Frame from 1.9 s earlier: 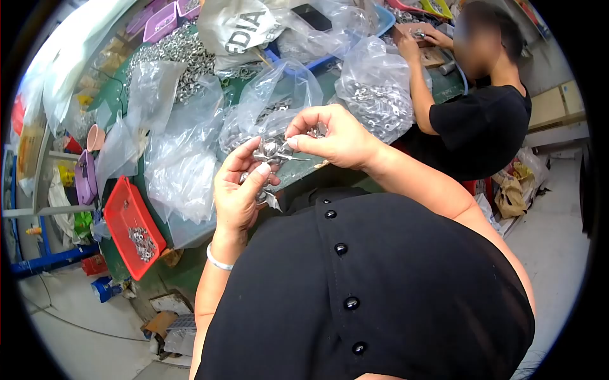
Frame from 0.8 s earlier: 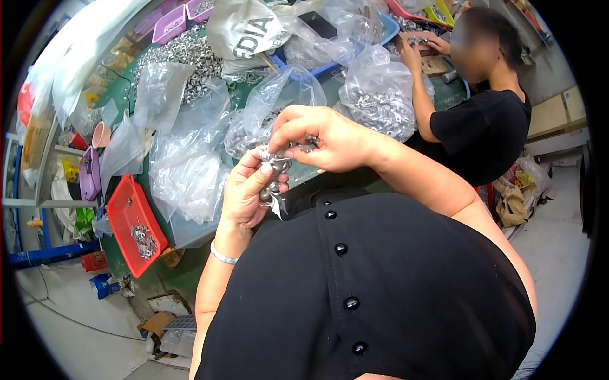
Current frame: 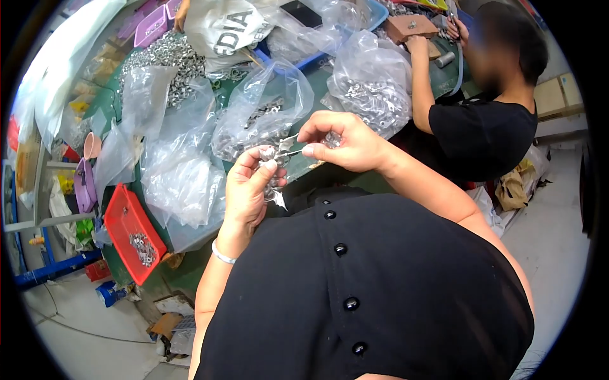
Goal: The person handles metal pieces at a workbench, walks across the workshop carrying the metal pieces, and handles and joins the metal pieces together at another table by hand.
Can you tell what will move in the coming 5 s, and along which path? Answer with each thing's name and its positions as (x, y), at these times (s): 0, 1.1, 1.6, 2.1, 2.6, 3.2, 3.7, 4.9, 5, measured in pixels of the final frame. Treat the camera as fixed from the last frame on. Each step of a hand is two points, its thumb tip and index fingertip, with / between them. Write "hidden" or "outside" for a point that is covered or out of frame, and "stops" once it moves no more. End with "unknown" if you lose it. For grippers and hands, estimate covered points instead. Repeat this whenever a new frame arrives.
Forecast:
silver flower-shaped metal ornament: (273, 193) (288, 167) (276, 151) (269, 157) (283, 150) (306, 135) (305, 132) (253, 149) (253, 149)
silver flower-shaped metal ornament: (279, 153) (313, 144) hidden hidden hidden hidden (265, 173) stops
silver flower-shaped metal ornament: (332, 140) hidden (320, 145) (317, 147) (332, 142) (366, 136) (366, 139) (315, 152) (313, 152)
left hand: (274, 162)/(271, 150) (282, 146)/(284, 133) (256, 125)/(262, 103) (248, 161)/(257, 142) (266, 160)/(267, 140) (291, 142)/(292, 125) (284, 137)/(288, 118) (237, 162)/(235, 130) (236, 161)/(234, 129)
right hand: (309, 153)/(306, 141) (322, 137)/(324, 132) (295, 160)/(300, 166) (294, 163)/(296, 165) (307, 158)/(305, 159) (339, 140)/(330, 136) (336, 152)/(329, 139) (285, 150)/(279, 142) (287, 148)/(276, 137)

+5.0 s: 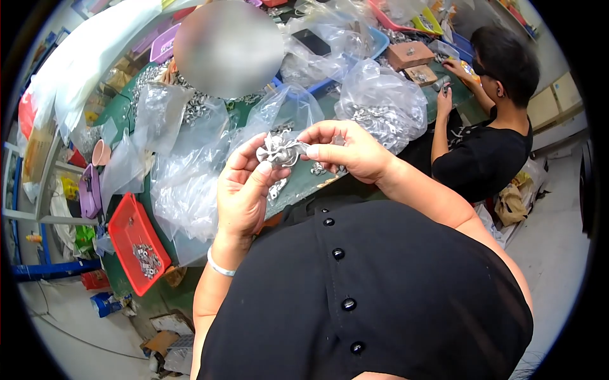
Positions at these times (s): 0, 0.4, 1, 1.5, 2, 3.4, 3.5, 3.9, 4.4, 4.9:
silver flower-shaped metal ornament: (281, 152) (277, 155) (279, 165) (270, 174) (258, 178) (264, 170) (264, 170) (264, 172) (266, 176) (266, 177)
silver flower-shaped metal ornament: (331, 157) (330, 166) (332, 173) (327, 180) (318, 183) (315, 161) (315, 161) (317, 164) (318, 170) (319, 172)
left hand: (267, 161)/(264, 135) (261, 164)/(262, 138) (255, 167)/(267, 151) (249, 181)/(257, 160) (235, 187)/(249, 167) (236, 178)/(259, 180) (237, 178)/(258, 180) (239, 179)/(262, 185) (241, 182)/(266, 190) (242, 183)/(261, 192)
right hand: (310, 152)/(300, 144) (302, 148)/(300, 157) (303, 154)/(302, 168) (292, 165)/(295, 177) (283, 169)/(285, 178) (285, 162)/(289, 168) (287, 160)/(290, 167) (287, 161)/(291, 169) (286, 164)/(293, 173) (287, 165)/(296, 173)

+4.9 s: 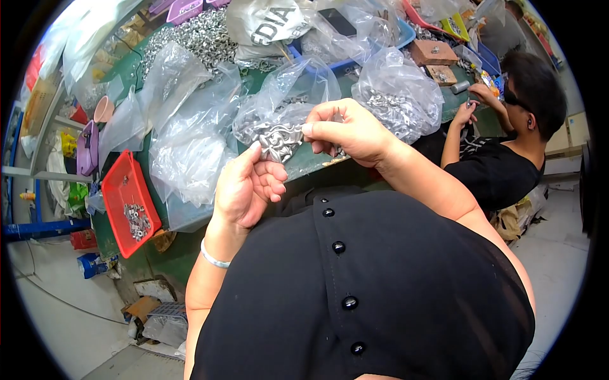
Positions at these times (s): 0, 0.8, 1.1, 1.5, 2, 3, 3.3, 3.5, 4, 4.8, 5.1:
silver flower-shaped metal ornament: (338, 142) (339, 142) (338, 141) (336, 139) (341, 157) (347, 150) (345, 143) (340, 136) (336, 140) (334, 122) (330, 124)
left hand: (251, 144)/(271, 156) (252, 143)/(279, 157) (252, 144)/(279, 156) (248, 146)/(272, 152) (245, 155)/(263, 150) (261, 158)/(272, 134) (263, 160)/(268, 129) (265, 158)/(263, 124) (259, 151)/(262, 125) (260, 151)/(257, 122) (260, 154)/(254, 122)
right hand: (305, 130)/(313, 140) (308, 126)/(311, 136) (307, 129)/(311, 139) (312, 141)/(312, 142) (314, 156)/(315, 153) (323, 150)/(322, 145) (321, 145)/(320, 137) (316, 140)/(315, 132) (311, 123)/(302, 127) (307, 130)/(298, 125) (307, 135)/(297, 117)

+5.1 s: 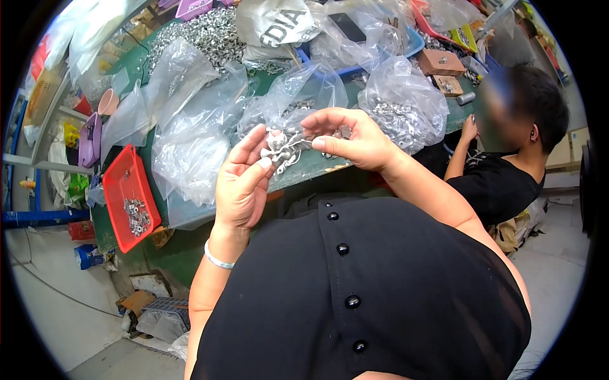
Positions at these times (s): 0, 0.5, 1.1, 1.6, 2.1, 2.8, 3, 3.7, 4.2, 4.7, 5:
silver flower-shaped metal ornament: (285, 146) (282, 149) (282, 151) (282, 153) (277, 160) (276, 168) (274, 170) (260, 172) (257, 167) (262, 165) (264, 163)
silver flower-shaped metal ornament: (338, 135) (341, 144) (340, 150) (338, 155) (332, 180) (328, 193) (330, 190) (319, 192) (307, 177) (314, 144) (311, 143)
left hand: (266, 161)/(262, 128) (264, 164)/(256, 129) (265, 165)/(265, 142) (262, 162)/(265, 144) (261, 166)/(262, 143) (259, 174)/(258, 157) (256, 175)/(255, 160) (248, 173)/(247, 157) (248, 166)/(252, 147) (253, 170)/(264, 152) (251, 168)/(264, 151)
right hand: (315, 145)/(305, 125) (314, 156)/(306, 125) (313, 161)/(308, 125) (313, 165)/(306, 128) (314, 165)/(305, 147) (312, 172)/(304, 162) (309, 177)/(304, 162) (295, 179)/(288, 174) (286, 173)/(280, 164) (282, 151)/(284, 152) (280, 153)/(279, 152)

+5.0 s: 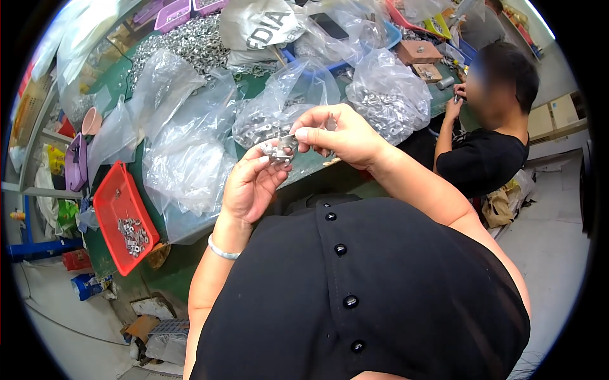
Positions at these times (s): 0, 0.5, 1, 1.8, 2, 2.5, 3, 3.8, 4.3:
silver flower-shaped metal ornament: (281, 151) (276, 154) (275, 152) (324, 164) (332, 159) (360, 136) (381, 128) (379, 129) (377, 122)
silver flower-shaped metal ornament: (328, 124) (326, 139) (329, 159) (352, 123) (354, 116) (378, 102) (401, 99) (397, 101) (394, 99)
left hand: (266, 158)/(276, 141) (260, 158)/(266, 137) (251, 145)/(271, 137) (343, 143)/(340, 132) (340, 128)/(343, 124) (365, 110)/(369, 112) (387, 107)/(388, 108) (388, 103)/(387, 108) (381, 100)/(384, 104)
right hand: (300, 136)/(296, 137) (302, 149)/(293, 138) (304, 135)/(295, 144) (384, 93)/(341, 101) (395, 92)/(352, 98) (408, 85)/(377, 88) (421, 90)/(412, 90) (411, 89)/(409, 94) (407, 87)/(405, 92)

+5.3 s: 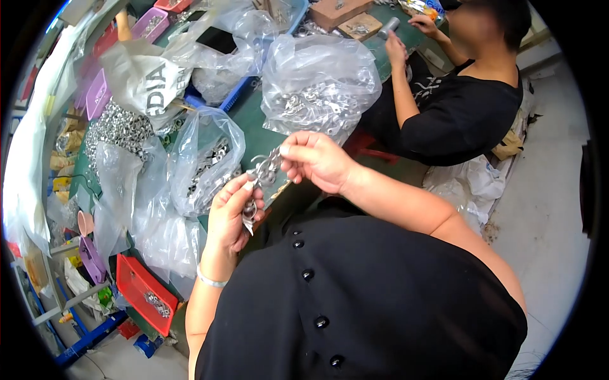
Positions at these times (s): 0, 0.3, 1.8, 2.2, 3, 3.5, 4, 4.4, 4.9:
silver flower-shaped metal ornament: (249, 214) (252, 219) (257, 217) (256, 218) (244, 232) (229, 253) (220, 268) (215, 273) (211, 277)
silver flower-shaped metal ornament: (265, 169) (269, 179) (276, 177) (274, 179) (259, 188) (238, 210) (226, 226) (222, 236) (216, 242)
left hand: (247, 184)/(255, 177) (249, 193)/(255, 186) (251, 185)/(258, 182) (248, 185)/(257, 187) (234, 201)/(244, 196) (217, 226)/(222, 214) (210, 245)/(209, 229) (208, 253)/(206, 237) (208, 261)/(200, 239)
right hand: (284, 147)/(285, 155) (287, 166)/(286, 171) (300, 160)/(296, 165) (298, 159)/(295, 165) (285, 165)/(281, 171) (262, 187)/(257, 190) (247, 206)/(242, 207) (243, 218)/(238, 217) (237, 224)/(230, 222)

